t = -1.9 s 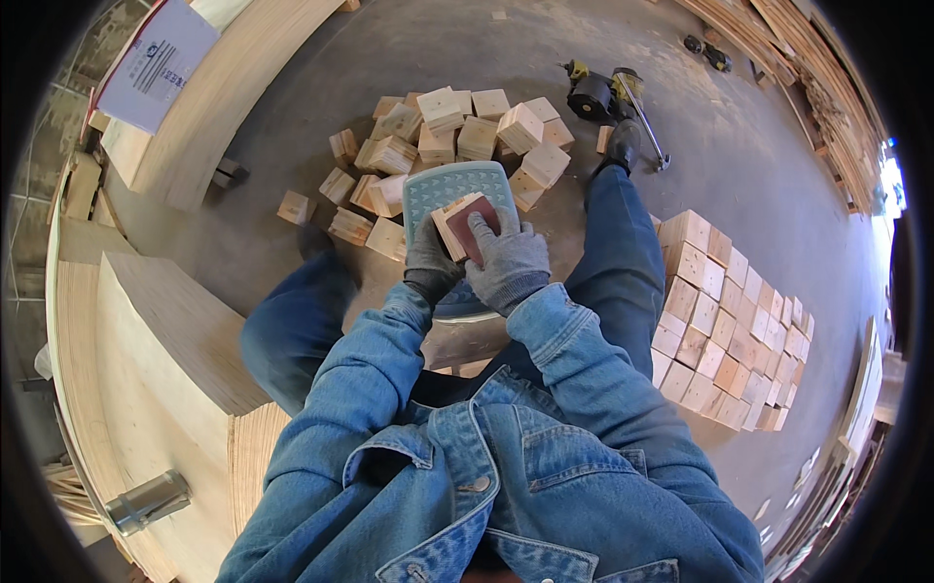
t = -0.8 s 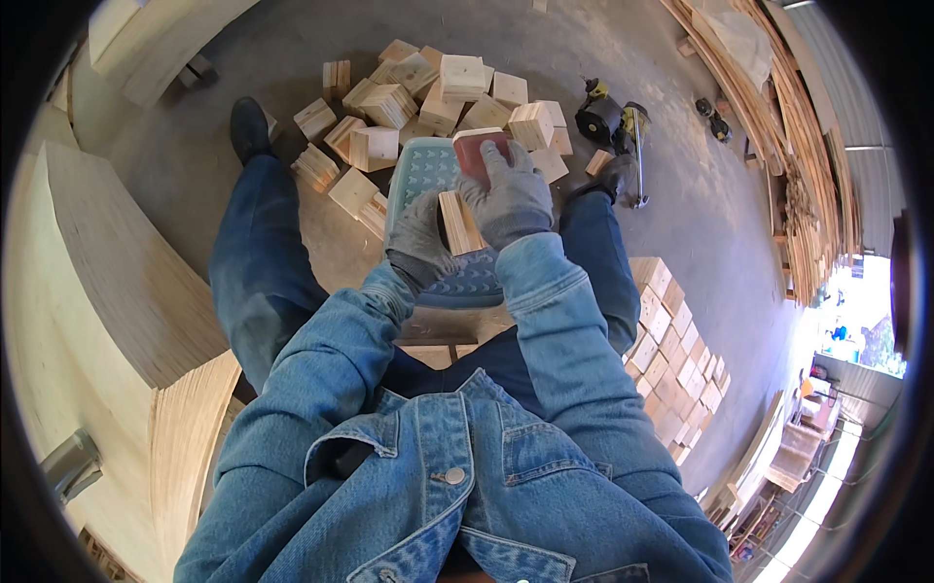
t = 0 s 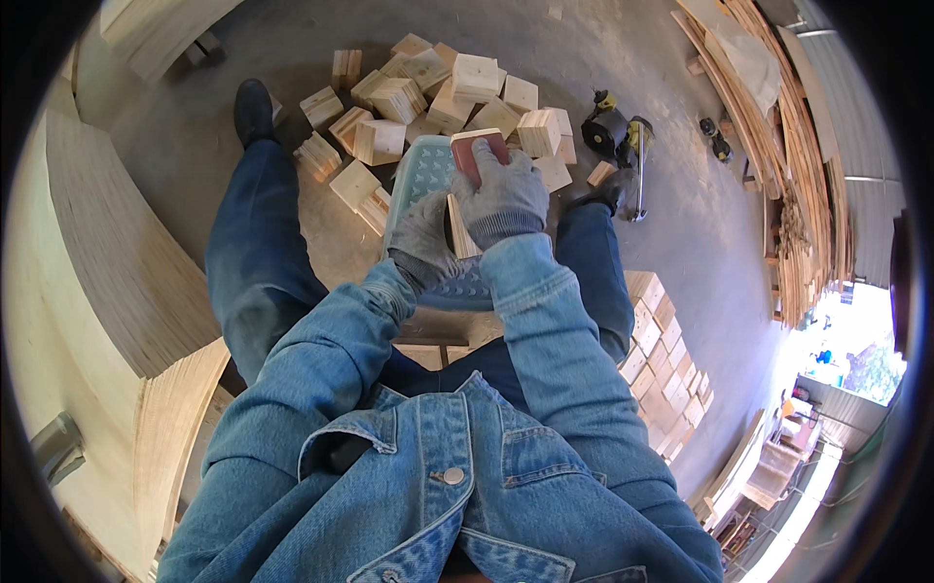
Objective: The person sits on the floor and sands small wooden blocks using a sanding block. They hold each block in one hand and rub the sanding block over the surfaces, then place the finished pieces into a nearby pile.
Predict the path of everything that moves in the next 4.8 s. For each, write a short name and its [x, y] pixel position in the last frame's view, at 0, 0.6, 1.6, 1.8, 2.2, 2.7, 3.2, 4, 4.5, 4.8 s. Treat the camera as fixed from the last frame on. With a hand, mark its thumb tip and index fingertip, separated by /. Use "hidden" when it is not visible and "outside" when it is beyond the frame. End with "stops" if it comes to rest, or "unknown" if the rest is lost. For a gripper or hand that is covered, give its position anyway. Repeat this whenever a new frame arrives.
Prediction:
layered wooden block: [463, 227] [481, 219] [476, 228] [478, 228] [488, 224] [478, 226] [458, 212] [450, 208] [460, 222] [473, 216]
red sanding block: [480, 160] [505, 250] [504, 200] [491, 159] [519, 262] [496, 158] [492, 229] [486, 235] [492, 180] [503, 228]
right hand: [458, 184]/[486, 151] [485, 270]/[508, 232] [485, 221]/[507, 183] [472, 176]/[496, 144] [498, 283]/[520, 242] [476, 176]/[502, 144] [471, 261]/[497, 212] [474, 275]/[489, 222] [465, 209]/[491, 172] [479, 255]/[507, 213]

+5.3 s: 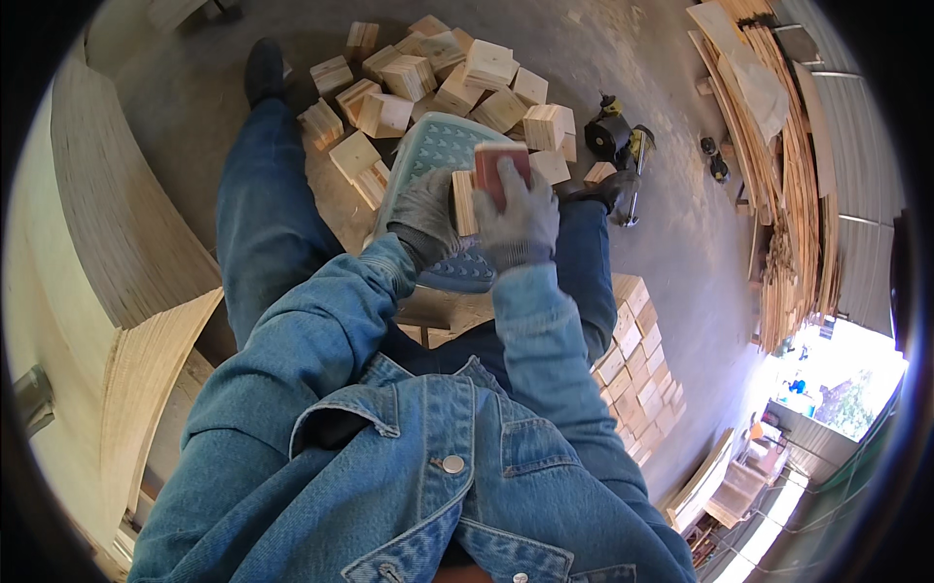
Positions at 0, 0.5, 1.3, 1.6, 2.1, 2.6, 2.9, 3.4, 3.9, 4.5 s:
layered wooden block: [466, 204] [476, 197] [480, 198] [484, 197] [478, 198] [473, 198] [480, 203] [483, 202] [481, 203] [476, 182]
red sanding block: [502, 173] [505, 228] [516, 214] [513, 236] [520, 195] [504, 210] [507, 137] [521, 255] [518, 207] [514, 211]
right hand: [482, 196]/[511, 161] [481, 254]/[509, 212] [488, 238]/[516, 202] [487, 258]/[513, 222] [494, 220]/[524, 185] [481, 235]/[507, 195] [486, 153]/[517, 128] [509, 257]/[535, 227] [515, 203]/[527, 182] [509, 208]/[526, 184]

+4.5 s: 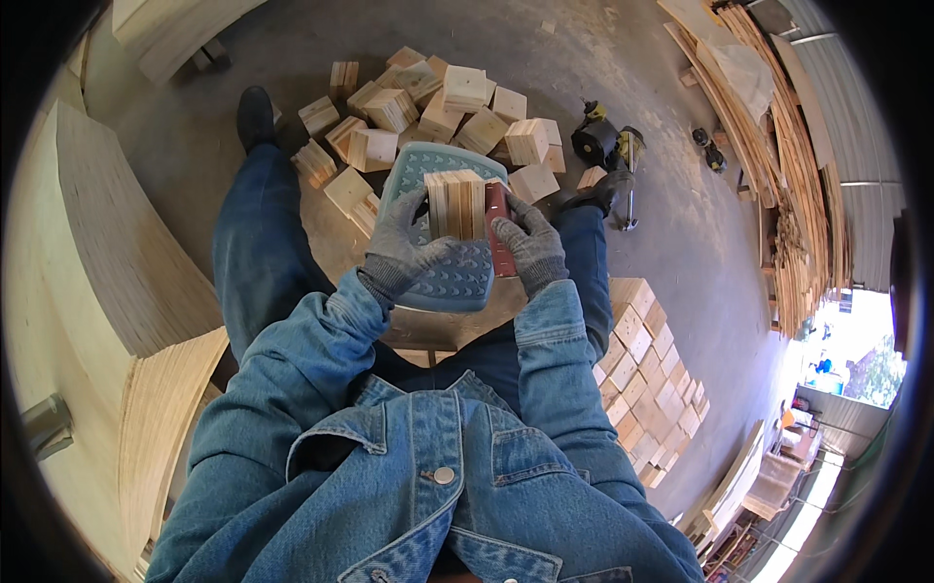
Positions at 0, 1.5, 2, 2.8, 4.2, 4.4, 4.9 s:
layered wooden block: [455, 204] [472, 234] [473, 234] [473, 231] stops
red sanding block: [499, 227] [489, 171] [496, 281] [502, 277] [497, 184] [523, 255] [498, 177]
left hand: [458, 247]/[433, 193] [464, 267]/[452, 203] [465, 262]/[459, 209] [464, 262]/[452, 205] [469, 251]/[452, 201] stops
right hand: [492, 225]/[508, 200] [470, 194]/[494, 162] [478, 308]/[500, 266] [484, 305]/[508, 264] [482, 214]/[501, 179] [502, 278]/[523, 242] [482, 207]/[502, 170]

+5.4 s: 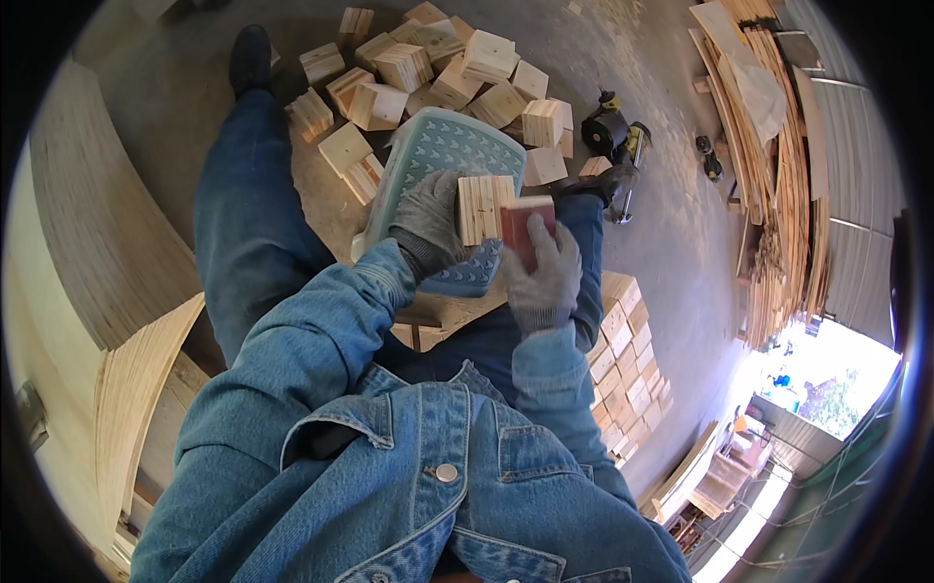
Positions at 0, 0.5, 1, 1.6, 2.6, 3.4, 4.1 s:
layered wooden block: [485, 208] [480, 207] [482, 207] [485, 201] [463, 219] [470, 209] [490, 210]
red sanding block: [528, 230] [524, 210] [523, 153] [500, 243] [490, 176] [503, 204] [527, 257]
right hand: [506, 251]/[536, 216] [500, 234]/[530, 198] [501, 175]/[531, 143] [479, 267]/[504, 226] [471, 202]/[496, 163] [487, 230]/[511, 191] [503, 276]/[531, 240]

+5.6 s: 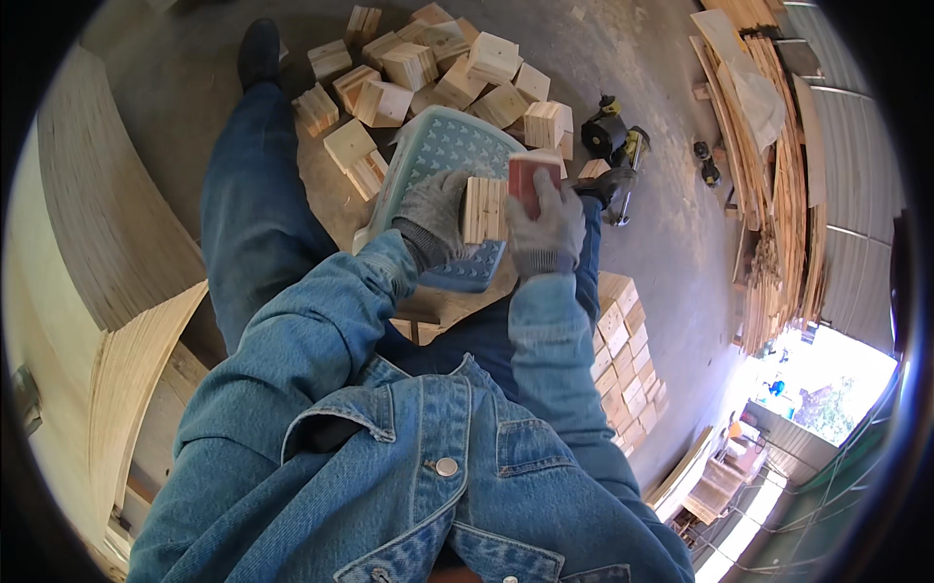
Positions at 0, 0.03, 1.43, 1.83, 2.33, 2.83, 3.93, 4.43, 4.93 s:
red sanding block: [534, 184] [534, 196] [528, 199] [530, 215] [527, 193] [524, 243] [521, 247] [508, 181] [509, 238]
right hand: [509, 198]/[541, 171] [509, 211]/[542, 183] [505, 215]/[535, 187] [505, 231]/[540, 202] [504, 210]/[535, 182] [498, 263]/[533, 229] [494, 265]/[529, 232] [482, 201]/[517, 168] [487, 259]/[518, 224]

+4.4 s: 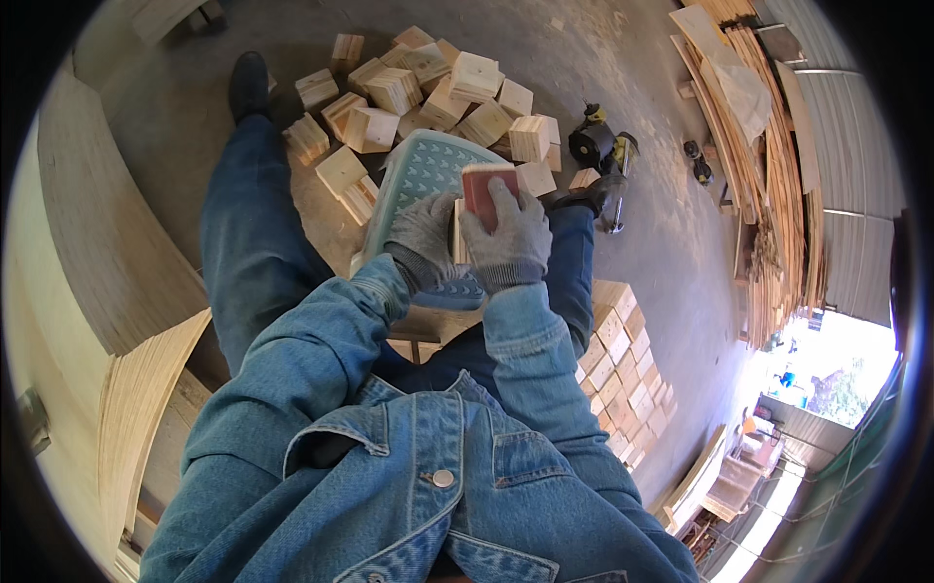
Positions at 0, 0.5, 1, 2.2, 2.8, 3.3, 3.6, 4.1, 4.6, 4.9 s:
layered wooden block: [461, 236] [473, 222] [479, 229] [465, 207] [461, 207] [459, 208] [463, 211] [469, 221] stops
red sanding block: [490, 197] [496, 253] [523, 198] [505, 253] [509, 261] [489, 239] [499, 164] [505, 266] [506, 165] [513, 254]
left hand: [472, 258]/[462, 201] [465, 255]/[452, 199] [465, 258]/[454, 198] [455, 262]/[440, 210] [442, 249]/[426, 170] [452, 247]/[438, 176] [455, 245]/[443, 176] [453, 256]/[442, 185] stops
right hand: [467, 219]/[498, 183] [476, 275]/[504, 238] [503, 202]/[535, 182] [494, 257]/[516, 228] [492, 267]/[522, 239] [470, 262]/[498, 225] [479, 182]/[507, 154] [486, 287]/[515, 249] [487, 184]/[515, 157] [494, 272]/[522, 236]

